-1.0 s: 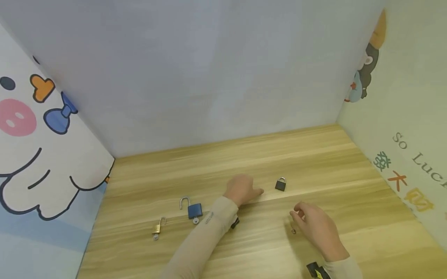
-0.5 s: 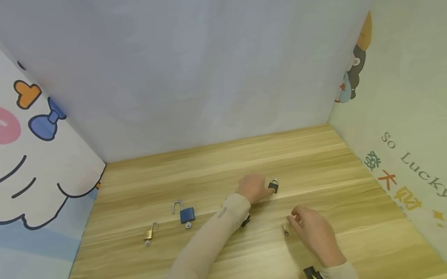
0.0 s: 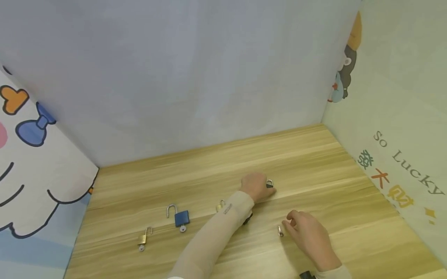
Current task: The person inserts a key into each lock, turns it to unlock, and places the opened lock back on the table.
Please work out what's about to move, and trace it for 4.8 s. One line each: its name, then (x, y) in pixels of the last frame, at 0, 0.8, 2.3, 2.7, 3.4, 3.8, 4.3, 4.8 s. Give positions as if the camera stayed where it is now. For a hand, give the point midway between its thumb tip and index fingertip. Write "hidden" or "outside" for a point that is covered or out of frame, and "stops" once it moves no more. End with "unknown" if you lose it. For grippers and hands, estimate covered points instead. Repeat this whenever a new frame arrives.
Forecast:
black padlock: (270, 186) (255, 189) (235, 193) (235, 195) (234, 195) (233, 198) stops
small silver key: (280, 232) (279, 232) (241, 219) (236, 211) hidden hidden hidden hidden
left hand: (264, 187) (251, 191) (230, 195) (229, 196) (229, 196) (228, 198) stops
right hand: (280, 216) (276, 226) (236, 216) (233, 208) (232, 203) (229, 205) stops

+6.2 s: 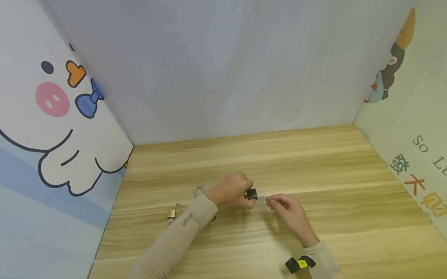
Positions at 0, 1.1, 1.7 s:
black padlock: (253, 195) (262, 190) (275, 188)
left hand: (245, 194) (253, 191) (267, 189)
right hand: (263, 197) (278, 194) (283, 198)

